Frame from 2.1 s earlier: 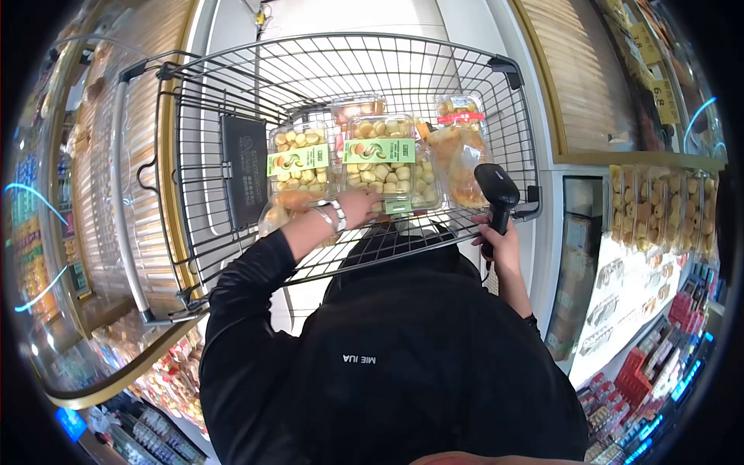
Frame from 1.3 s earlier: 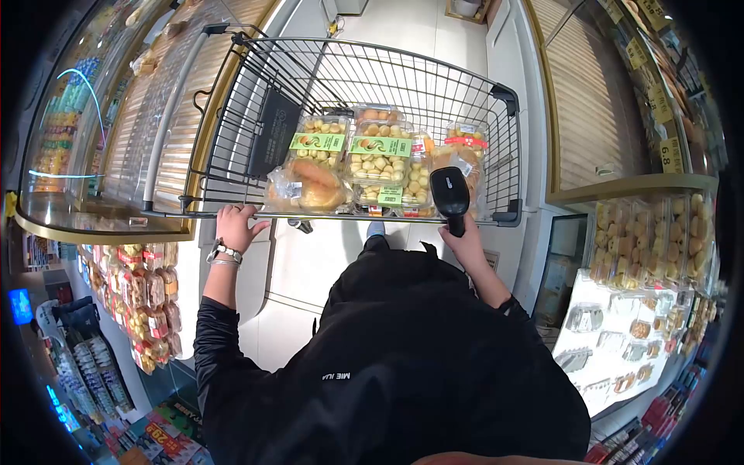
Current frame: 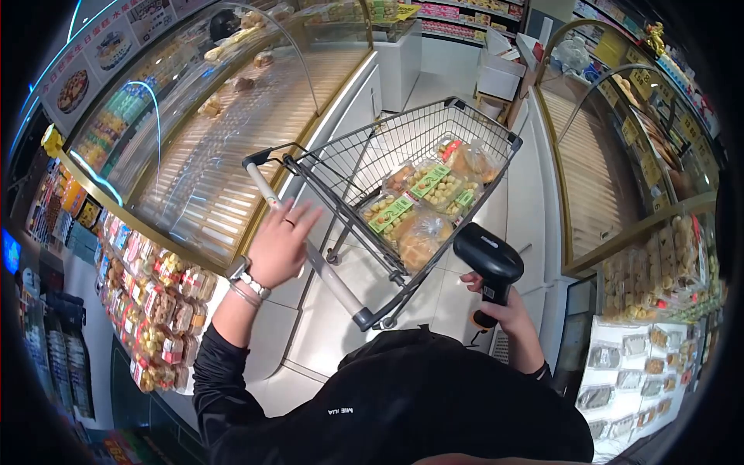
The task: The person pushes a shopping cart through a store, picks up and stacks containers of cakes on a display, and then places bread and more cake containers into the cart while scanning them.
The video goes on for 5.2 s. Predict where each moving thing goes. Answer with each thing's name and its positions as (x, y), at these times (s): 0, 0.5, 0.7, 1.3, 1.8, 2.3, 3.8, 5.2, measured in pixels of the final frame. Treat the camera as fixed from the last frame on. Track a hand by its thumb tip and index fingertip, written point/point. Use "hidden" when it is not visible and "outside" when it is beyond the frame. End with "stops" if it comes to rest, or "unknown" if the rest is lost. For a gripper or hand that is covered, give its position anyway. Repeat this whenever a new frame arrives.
metal shopping cart: (407, 198) (392, 150) (403, 130) (441, 69) (432, 39) (438, 26) (441, 9) (447, 41)
black handheld barcode scanner: (489, 267) (397, 278) (435, 243) (474, 128) (481, 76) (472, 53) (473, 20) (457, 46)
clear cake container with green label: (388, 215) (388, 215) (388, 215) (388, 215) (388, 215) (388, 215) (388, 215) (446, 46)
clear cake container with green label: (431, 183) (431, 183) (431, 183) (431, 183) (431, 183) (431, 183) (431, 183) (450, 38)
left hand: (303, 245)/(318, 209) (321, 205)/(316, 199) (345, 190)/(342, 186) (407, 105)/(402, 104) (426, 62)/(423, 62) (429, 40)/(426, 40) (437, 21)/(435, 21) (439, 43)/(435, 46)
right hand: (479, 306)/(475, 281) (404, 301)/(408, 276) (437, 263)/(443, 242) (483, 133)/(484, 122) (480, 76)/(482, 69) (473, 52)/(474, 48) (466, 15)/(468, 17) (456, 37)/(460, 41)

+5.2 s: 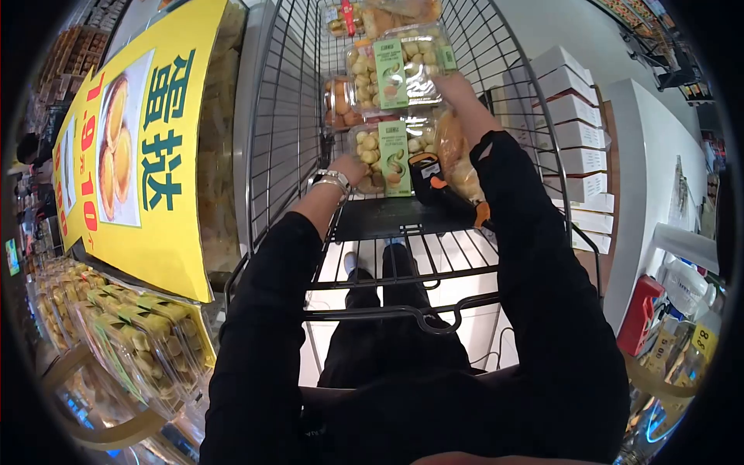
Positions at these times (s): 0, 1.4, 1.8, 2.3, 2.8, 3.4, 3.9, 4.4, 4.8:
clear cake container with green label: (393, 157) (365, 209) (225, 309) hidden hidden outside outside (135, 439) outside
clear cake container with green label: (398, 72) (494, 100) (589, 55) (648, 23) hidden hidden (61, 324) (79, 304) (59, 317)
left hand: (366, 162)/(348, 161) (337, 180)/(307, 185) (150, 253)/(164, 283) unknown
right hand: (426, 74)/(443, 80) (594, 114)/(600, 143) (684, 166)/(666, 143) (683, 198)/(664, 162) unknown

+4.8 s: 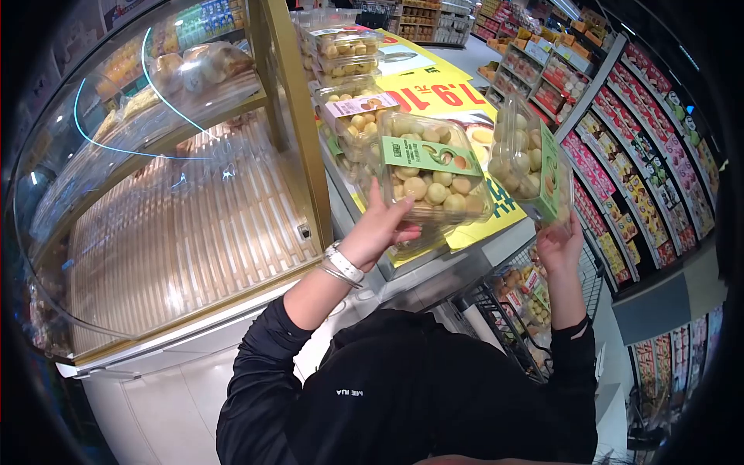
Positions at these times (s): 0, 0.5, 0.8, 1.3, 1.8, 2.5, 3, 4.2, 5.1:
clear cake container with green label: (430, 165) (438, 176) (432, 181) (416, 187) stops
clear cake container with green label: (531, 163) (488, 129) (478, 142) (464, 153) (470, 151) (460, 150) (387, 67) (371, 79) (365, 77)
left hand: (410, 199)/(373, 183) (427, 244)/(409, 195) (433, 249)/(417, 200) (420, 241)/(415, 197) (447, 206)/(429, 149) (441, 179)/(400, 132) (349, 63)/(333, 49) (366, 100)/(345, 87) (612, 302)/(617, 304)
right hand: (573, 210)/(555, 200) (544, 154)/(522, 147) (528, 126)/(508, 127) (462, 97)/(454, 104) (533, 131)/(495, 131) (513, 133)/(478, 128) (432, 48)/(409, 57) (437, 65)/(418, 73) (605, 302)/(602, 302)

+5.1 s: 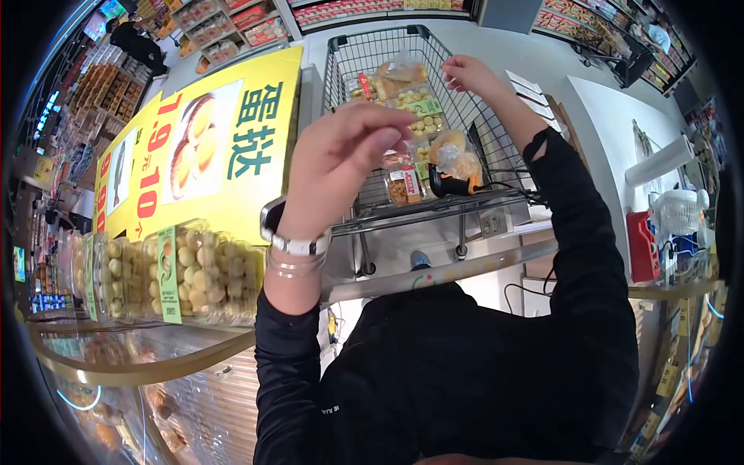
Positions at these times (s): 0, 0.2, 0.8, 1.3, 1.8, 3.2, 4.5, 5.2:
round bread in a clear bag: (455, 157) (455, 157) (462, 153) (397, 149) (385, 163) (376, 181) stops
clear cake container with green label: hidden hidden (438, 135) (440, 155) (436, 160) (403, 128) (365, 122) (189, 265)
clear cake container with green label: (421, 110) (421, 110) (421, 110) (421, 110) (421, 110) hidden (407, 119) (425, 6)
left hand: (394, 136)/(409, 121) (437, 99)/(439, 100) (441, 160)/(437, 159) (382, 136)/(386, 144) (402, 177)/(395, 177) (398, 122)/(387, 122) (365, 113)/(339, 113) (147, 377)/(144, 326)
right hand: (443, 67)/(441, 70) (443, 94)/(446, 92) (454, 131)/(454, 124) (443, 143)/(446, 140) (447, 148)/(458, 143) (435, 95)/(430, 104) (420, 113)/(424, 104) (464, 60)/(415, 61)

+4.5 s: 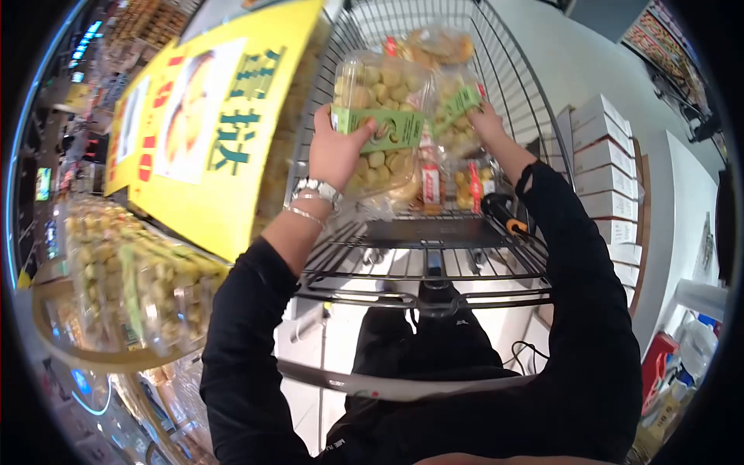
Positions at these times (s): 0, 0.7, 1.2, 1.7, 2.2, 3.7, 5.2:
metal shopping cart: (424, 151) (424, 151) (424, 151) (424, 151) (424, 151) (433, 136) (451, 238)
clear cake container with green label: (379, 126) (108, 396) (112, 354) (132, 313) (141, 302) stops
clear cake container with green label: (455, 112) hidden (66, 309) (95, 290) (99, 301) (103, 315) (103, 315)
left hand: (372, 123)/(338, 111) (109, 429)/(97, 409) (113, 394)/(102, 361) (115, 339)/(115, 330) (118, 334)/(121, 320) (283, 408)/(262, 388) (342, 447)/(332, 443)
right hand: (472, 113)/(480, 101) (590, 237)/(374, 176) (58, 344)/(70, 320) (74, 282)/(91, 262) (68, 264)/(96, 254) (486, 401)/(510, 365) (519, 452)/(528, 450)

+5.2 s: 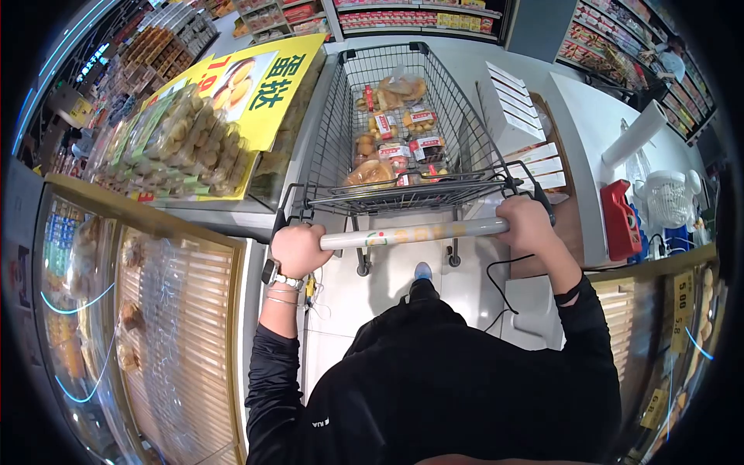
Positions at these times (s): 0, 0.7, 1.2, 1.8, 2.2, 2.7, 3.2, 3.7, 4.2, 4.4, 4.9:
metal shopping cart: (401, 139) (381, 267) (389, 316) (371, 183) (375, 91) (385, 40) (385, 11) outside outside outside outside
left hand: (329, 244)/(319, 240) (305, 358)/(296, 354) (300, 382)/(290, 374) (300, 266)/(296, 255) (299, 167)/(298, 160) (322, 90)/(322, 90) (342, 47)/(340, 47) (366, 22)/(362, 23) (378, 9)/(372, 12) (372, 6)/(366, 11) (349, 5)/(345, 7)
right hand: (501, 234)/(506, 222) (475, 366)/(483, 358) (464, 394)/(473, 387) (476, 270)/(483, 262) (454, 171)/(460, 164) (450, 86)/(452, 83) (446, 42)/(448, 39) (449, 15)/(450, 14) (439, 1)/outside outside outside

